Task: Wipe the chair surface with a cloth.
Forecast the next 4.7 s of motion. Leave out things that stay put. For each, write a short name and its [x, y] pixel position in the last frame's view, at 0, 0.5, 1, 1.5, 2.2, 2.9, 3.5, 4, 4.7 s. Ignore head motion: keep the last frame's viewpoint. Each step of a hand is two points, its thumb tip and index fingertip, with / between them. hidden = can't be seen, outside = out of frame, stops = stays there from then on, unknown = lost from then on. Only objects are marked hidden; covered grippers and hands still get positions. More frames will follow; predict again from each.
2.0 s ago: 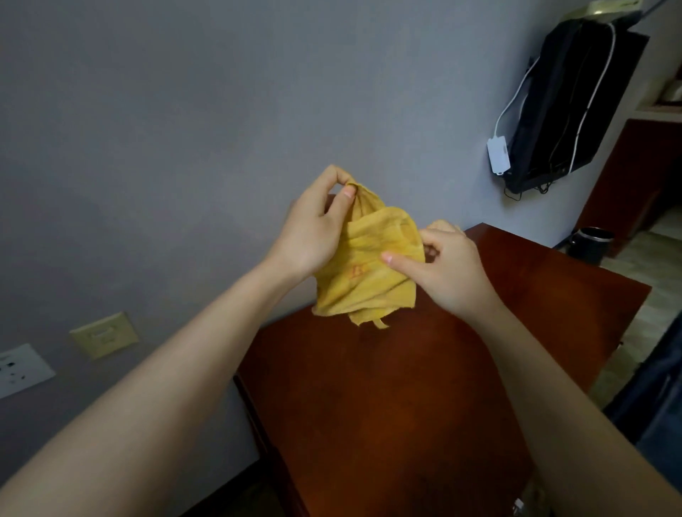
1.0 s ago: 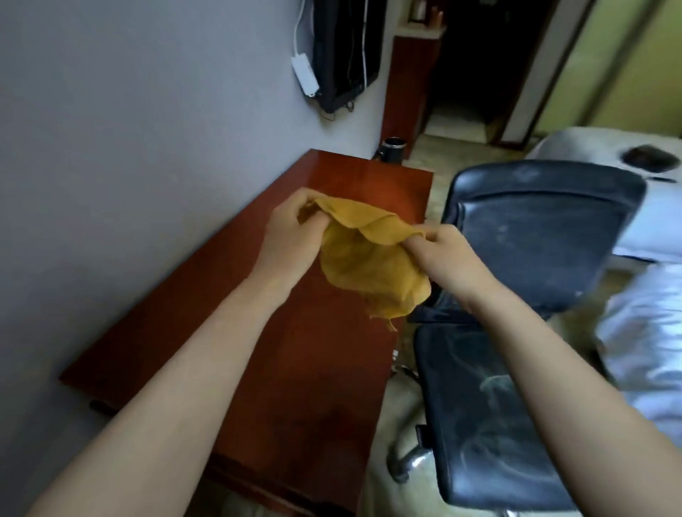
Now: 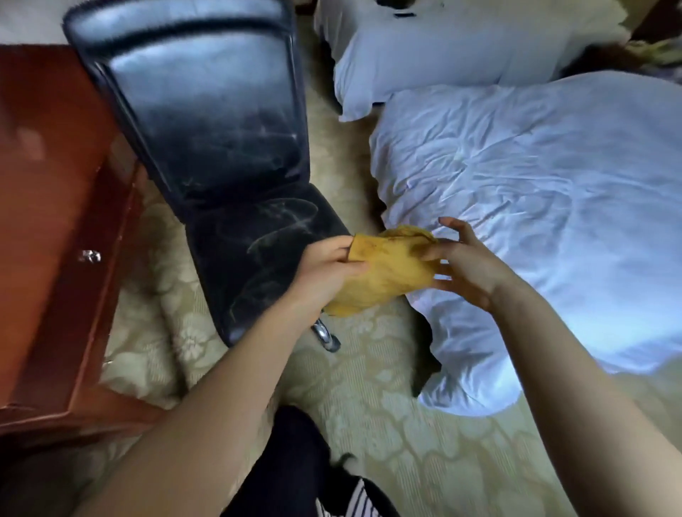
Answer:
yellow cleaning cloth: [386, 267] [375, 184] [334, 125] [301, 161] [270, 246] [273, 277] [306, 269] [317, 237] [324, 272]
black leather swivel chair: [247, 208] [247, 208] [247, 208] [247, 208] [247, 208] [265, 216] [268, 223] [264, 232] [266, 235]
left hand: [367, 270]/[374, 246] [358, 169]/[340, 146] [297, 117]/[300, 111] [256, 152]/[248, 151] [280, 294]/[240, 299] [292, 294]/[254, 302] [322, 282]/[295, 302] [316, 289]/[295, 296] [323, 292]/[297, 297]
right hand: [415, 256]/[430, 222] [405, 176]/[397, 165] [338, 100]/[334, 103] [298, 127]/[283, 148] [263, 239]/[259, 234] [273, 286]/[261, 284] [308, 284]/[292, 278] [320, 235]/[314, 230] [328, 293]/[312, 287]

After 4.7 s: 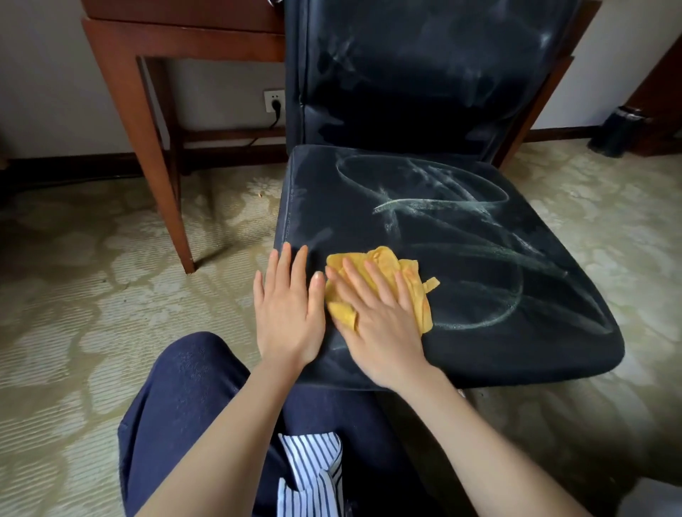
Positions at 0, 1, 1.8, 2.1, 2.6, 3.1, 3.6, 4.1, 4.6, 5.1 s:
yellow cleaning cloth: [379, 288] [383, 252] [346, 220] [331, 217] [338, 292] [332, 243] [319, 200] [309, 269] [359, 347] [409, 278]
black leather swivel chair: [416, 187] [415, 179] [422, 180] [420, 181] [420, 182] [425, 181] [423, 183] [422, 183] [404, 185] [395, 183]
left hand: [314, 274]/[300, 243] [308, 271]/[299, 246] [307, 354]/[276, 263] [291, 374]/[274, 263] [292, 376]/[275, 267] [290, 371]/[268, 267] [286, 367]/[264, 265] [230, 329]/[241, 284] [290, 296]/[307, 257] [346, 329]/[327, 280]
right hand: [333, 312]/[332, 269] [337, 258]/[336, 227] [311, 221]/[311, 200] [288, 224]/[287, 203] [302, 333]/[286, 293] [294, 259]/[282, 233] [279, 203]/[284, 188] [265, 302]/[254, 284] [328, 398]/[300, 364] [368, 285]/[357, 259]

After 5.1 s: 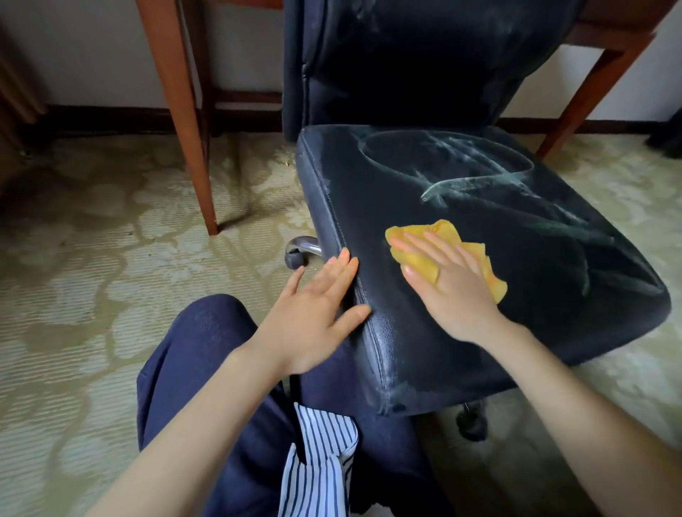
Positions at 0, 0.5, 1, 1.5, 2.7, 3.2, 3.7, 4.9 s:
yellow cleaning cloth: [445, 259] [348, 169] [343, 216] [356, 267] [316, 256] [396, 320] [363, 303] [577, 325]
black leather swivel chair: [432, 162] [421, 159] [428, 160] [423, 162] [435, 167] [449, 167] [457, 172] [481, 170]
left hand: [372, 305]/[356, 252] [402, 381]/[356, 259] [394, 366]/[336, 266] [389, 364]/[305, 279] [320, 333]/[229, 260] [317, 333]/[228, 252] [291, 242]/[309, 218] [312, 229]/[287, 188]
right hand: [400, 262]/[390, 233] [310, 179]/[313, 160] [301, 249]/[312, 247] [342, 305]/[322, 300] [264, 310]/[272, 301] [361, 361]/[335, 322] [328, 347]/[300, 321] [541, 343]/[527, 303]

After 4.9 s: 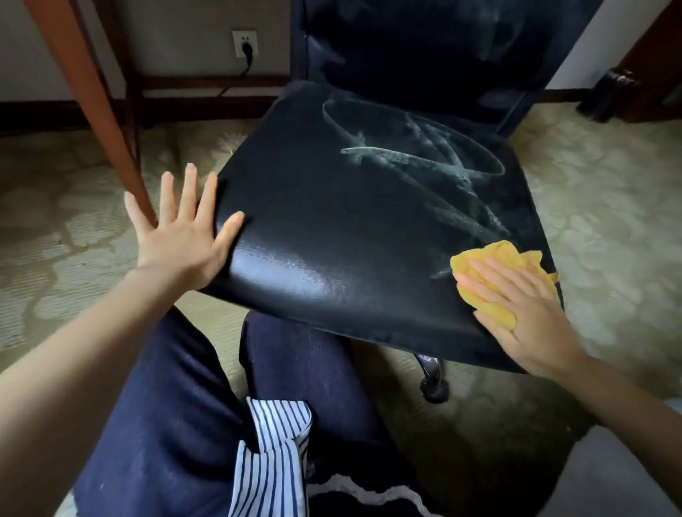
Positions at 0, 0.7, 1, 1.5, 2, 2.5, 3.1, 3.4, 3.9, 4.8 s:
yellow cleaning cloth: [503, 280] [429, 219] [398, 276] [496, 285] [513, 212] [489, 251] [353, 241] [280, 177] [253, 151] [269, 272]
black leather swivel chair: [405, 139] [429, 144] [435, 147] [435, 146] [439, 144] [443, 155] [421, 178] [400, 171] [387, 160] [412, 180]
left hand: [239, 214]/[209, 173] [331, 253]/[303, 209] [313, 245]/[287, 205] [358, 271]/[318, 220] [353, 280]/[316, 245] [333, 268]/[301, 215] [298, 374]/[218, 261] [277, 348]/[187, 270] [224, 312]/[193, 245] [231, 312]/[127, 248]
right hand: [473, 302]/[459, 265] [385, 225]/[380, 195] [356, 313]/[335, 274] [483, 305]/[460, 274] [491, 206]/[482, 194] [469, 260]/[460, 230] [322, 268]/[300, 243] [241, 200]/[231, 183] [208, 162]/[233, 180] [245, 302]/[203, 268]

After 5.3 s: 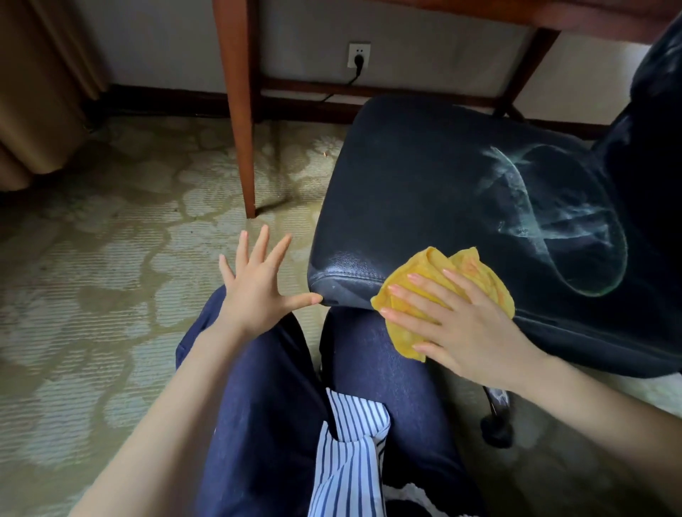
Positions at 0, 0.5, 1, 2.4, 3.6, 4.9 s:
yellow cleaning cloth: [443, 298] [372, 266] [403, 274] [605, 327] [656, 309] [642, 286]
black leather swivel chair: [559, 216] [550, 217] [565, 217] [591, 224] [591, 213] [582, 211]
left hand: [325, 298]/[291, 231] [252, 294]/[307, 242] [349, 242]/[340, 203] [501, 281]/[505, 239] [513, 273]/[502, 229] [498, 262]/[486, 219]
right hand: [414, 339]/[383, 299] [341, 281]/[317, 279] [373, 285]/[346, 269] [600, 311]/[611, 292] [652, 276]/[671, 273] [635, 249]/[639, 247]

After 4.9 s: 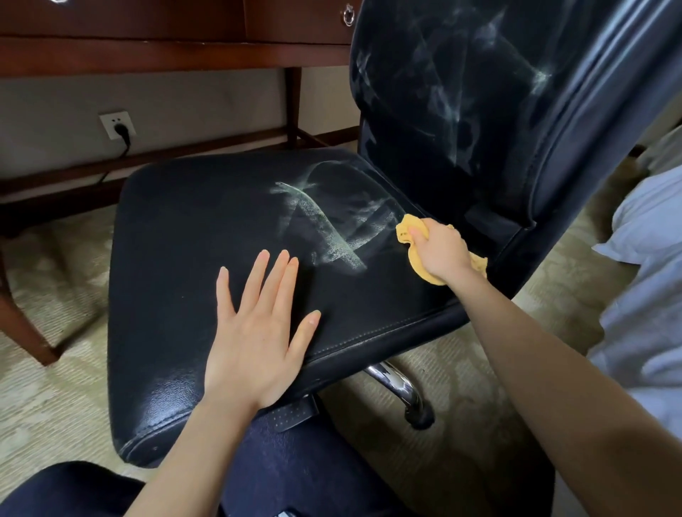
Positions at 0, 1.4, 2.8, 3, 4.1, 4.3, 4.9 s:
yellow cleaning cloth: [435, 252] [422, 247] [347, 310] [349, 310] [378, 219] [348, 261] [353, 252]
left hand: [313, 306]/[289, 264] [309, 303]/[282, 257] [303, 298]/[271, 247] [306, 298]/[276, 248] [304, 297]/[278, 249] stops
right hand: [415, 227]/[419, 222] [399, 223]/[397, 214] [332, 292]/[306, 247] [326, 279]/[321, 265] [378, 202]/[378, 188] [345, 252]/[354, 244] [342, 263]/[342, 231]

